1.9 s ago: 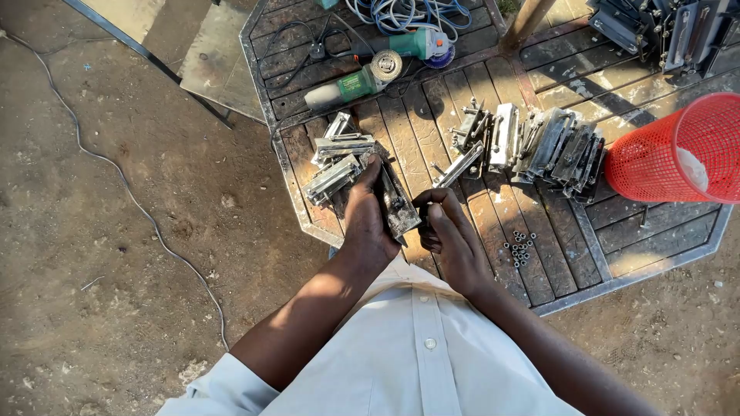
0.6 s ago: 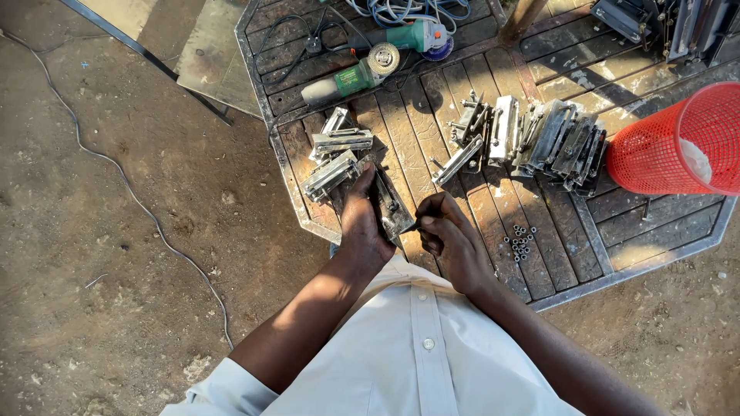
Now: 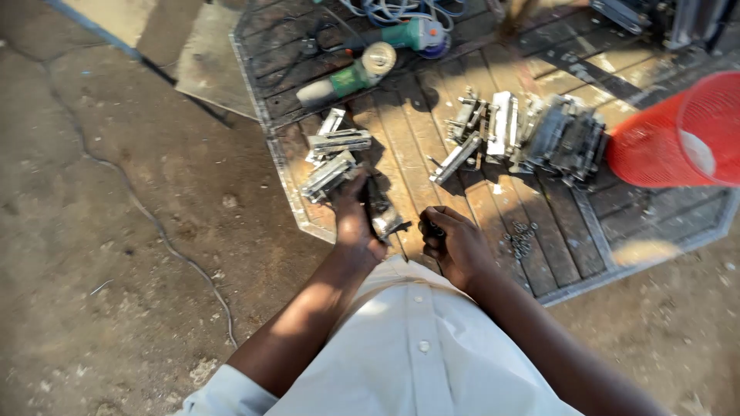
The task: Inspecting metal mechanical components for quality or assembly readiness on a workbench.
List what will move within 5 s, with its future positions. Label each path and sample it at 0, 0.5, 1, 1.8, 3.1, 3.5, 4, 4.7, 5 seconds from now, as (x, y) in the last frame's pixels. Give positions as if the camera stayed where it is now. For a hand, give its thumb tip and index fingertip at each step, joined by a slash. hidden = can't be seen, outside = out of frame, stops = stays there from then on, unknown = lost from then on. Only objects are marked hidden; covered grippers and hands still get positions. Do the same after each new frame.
metal bracket with bolts: (379, 208) (378, 221) (377, 225) (283, 119) (299, 143) stops
metal bracket with bolts: (457, 158) (457, 158) (457, 158) (457, 158) (414, 189) (400, 189) (383, 186) (384, 193) (388, 195)
left hand: (371, 172)/(372, 175) (374, 183)/(380, 194) (374, 192)/(377, 200) (296, 128)/(272, 118) (383, 150)/(404, 161) (403, 160)/(400, 161) (373, 143)/(377, 151) (387, 157)/(389, 166) (392, 160)/(394, 168)
right hand: (429, 212)/(423, 214) (534, 233)/(541, 234) (506, 222)/(540, 213) (496, 229)/(527, 220) (410, 187)/(404, 174) (416, 187)/(412, 194) (421, 162)/(407, 171) (411, 174)/(411, 159) (414, 170)/(411, 162)

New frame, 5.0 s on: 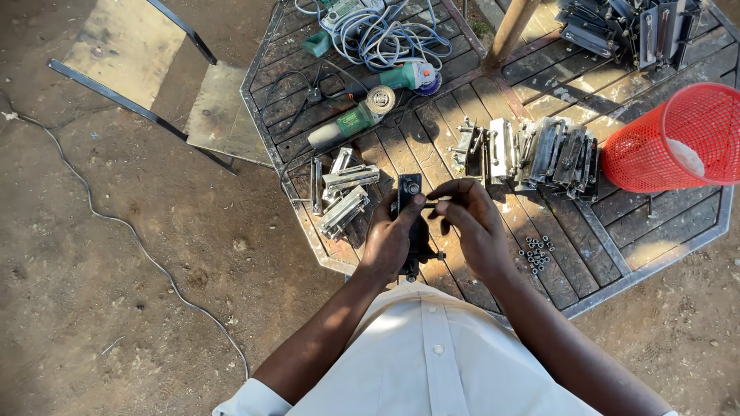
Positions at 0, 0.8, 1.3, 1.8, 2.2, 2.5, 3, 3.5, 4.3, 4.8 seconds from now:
metal bracket with bolts: (413, 225) (414, 225) (414, 228) (412, 228) (412, 224) (415, 223) (415, 219) (417, 221) (399, 218) (393, 209)
left hand: (421, 193)/(421, 200) (419, 190)/(417, 197) (428, 195)/(424, 201) (418, 200)/(415, 200) (419, 194)/(415, 196) (426, 192)/(423, 197) (425, 189)/(423, 195) (425, 189)/(421, 194) (381, 189)/(384, 195) (383, 176)/(384, 184)
right hand: (442, 200)/(437, 194) (441, 211)/(440, 193) (445, 205)/(438, 200) (456, 196)/(444, 201) (449, 195)/(441, 200) (453, 195)/(443, 196) (450, 199)/(443, 189) (457, 194)/(443, 198) (432, 237)/(424, 229) (434, 218)/(427, 229)

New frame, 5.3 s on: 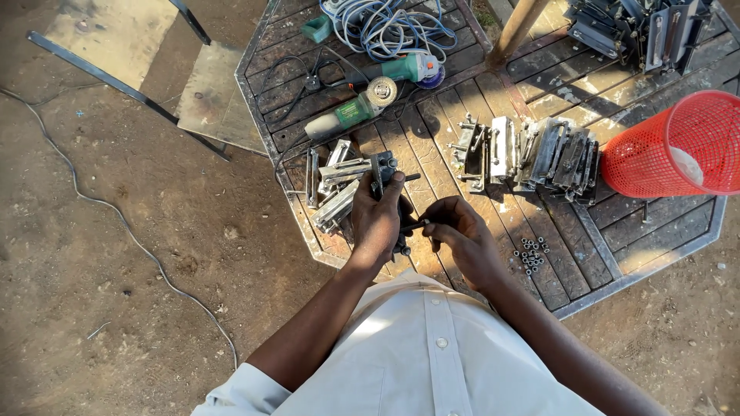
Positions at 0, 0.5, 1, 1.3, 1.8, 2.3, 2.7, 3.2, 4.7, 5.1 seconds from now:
metal bracket with bolts: (393, 203) (397, 197) (398, 197) (399, 200) (399, 201) (400, 201) (394, 202) (396, 203) (415, 221) (422, 231)
left hand: (389, 168)/(388, 178) (403, 170)/(402, 180) (397, 165)/(395, 174) (406, 171)/(403, 180) (406, 174)/(402, 183) (407, 175)/(404, 184) (392, 169)/(390, 177) (396, 172)/(392, 178) (411, 181)/(421, 189) (409, 181)/(419, 185)
right hand: (428, 225)/(427, 213) (428, 216)/(424, 213) (434, 217)/(431, 209) (435, 219)/(430, 203) (440, 212)/(429, 215) (430, 230)/(431, 215) (434, 219)/(426, 210) (432, 221)/(421, 221) (448, 182)/(435, 195) (444, 183)/(436, 201)

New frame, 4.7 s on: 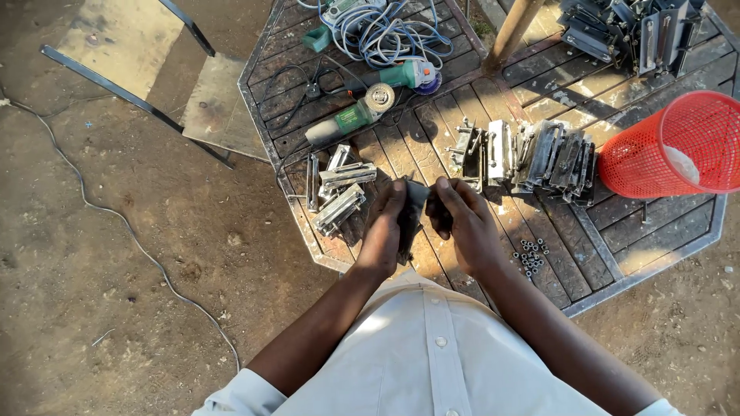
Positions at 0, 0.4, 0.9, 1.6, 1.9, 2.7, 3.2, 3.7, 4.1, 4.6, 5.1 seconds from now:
metal bracket with bolts: (410, 218) (417, 229) (416, 229) (416, 227) (413, 226) (411, 227) (411, 227) (414, 228) (414, 230) (418, 236) (419, 243)
left hand: (406, 179)/(415, 188) (403, 179)/(415, 184) (409, 175)/(415, 193) (406, 170)/(422, 179) (398, 172)/(415, 176) (396, 171)/(408, 171) (397, 169)/(403, 185) (412, 174)/(413, 188) (410, 170)/(411, 187) (414, 176)/(413, 194) (412, 186)/(415, 198)
right hand: (442, 181)/(429, 194) (438, 182)/(430, 200) (435, 192)/(432, 204) (440, 183)/(425, 175) (438, 190)/(430, 188) (431, 189)/(419, 189) (437, 194)/(430, 184) (444, 184)/(437, 188) (448, 189)/(439, 192) (445, 194)/(438, 202) (448, 201)/(449, 199)

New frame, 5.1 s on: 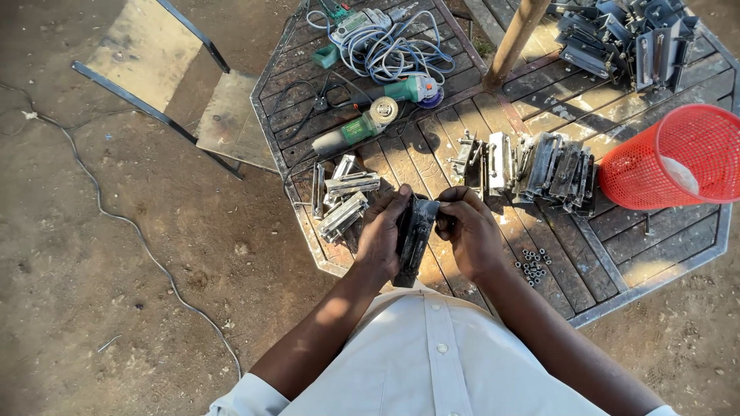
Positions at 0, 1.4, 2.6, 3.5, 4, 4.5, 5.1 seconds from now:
metal bracket with bolts: (415, 239) (403, 230) (386, 221) (381, 222) stops
left hand: (408, 185)/(411, 197) (370, 180)/(392, 186) (367, 188)/(373, 202) (368, 188)/(375, 202) (366, 196)/(370, 211) (369, 192)/(373, 206) (371, 192)/(373, 203)
right hand: (443, 200)/(444, 198) (435, 212)/(431, 227) (422, 219)/(414, 233) (418, 223)/(403, 235) (410, 233)/(403, 244) (409, 245)/(407, 238) (409, 242)/(406, 245)

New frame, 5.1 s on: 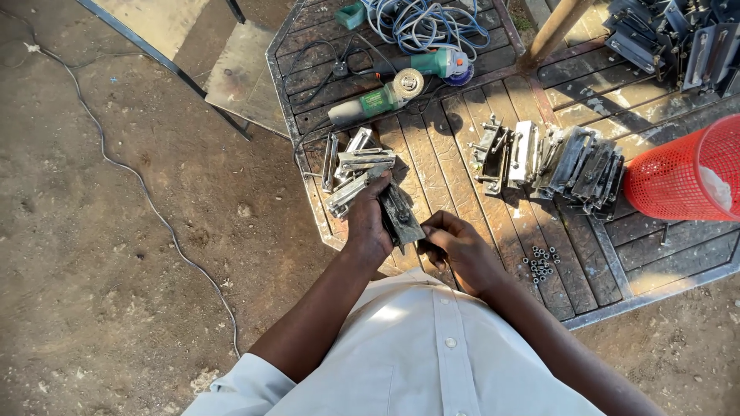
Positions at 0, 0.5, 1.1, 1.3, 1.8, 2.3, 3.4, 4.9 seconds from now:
metal bracket with bolts: (399, 214) (400, 215) (399, 213) (398, 213) (398, 210) (400, 209) (403, 210) (416, 230)
left hand: (390, 176)/(391, 187) (383, 172)/(385, 186) (392, 172)/(392, 184) (392, 174)/(394, 185) (389, 174)/(394, 183) (391, 172)/(394, 183) (386, 171)/(386, 182) (414, 192)/(408, 203)
right hand: (425, 232)/(421, 235) (427, 243)/(422, 233) (421, 226)/(418, 236) (426, 227)/(422, 228) (434, 212)/(430, 232) (427, 214)/(419, 228) (433, 227)/(425, 224) (525, 264)/(523, 257)

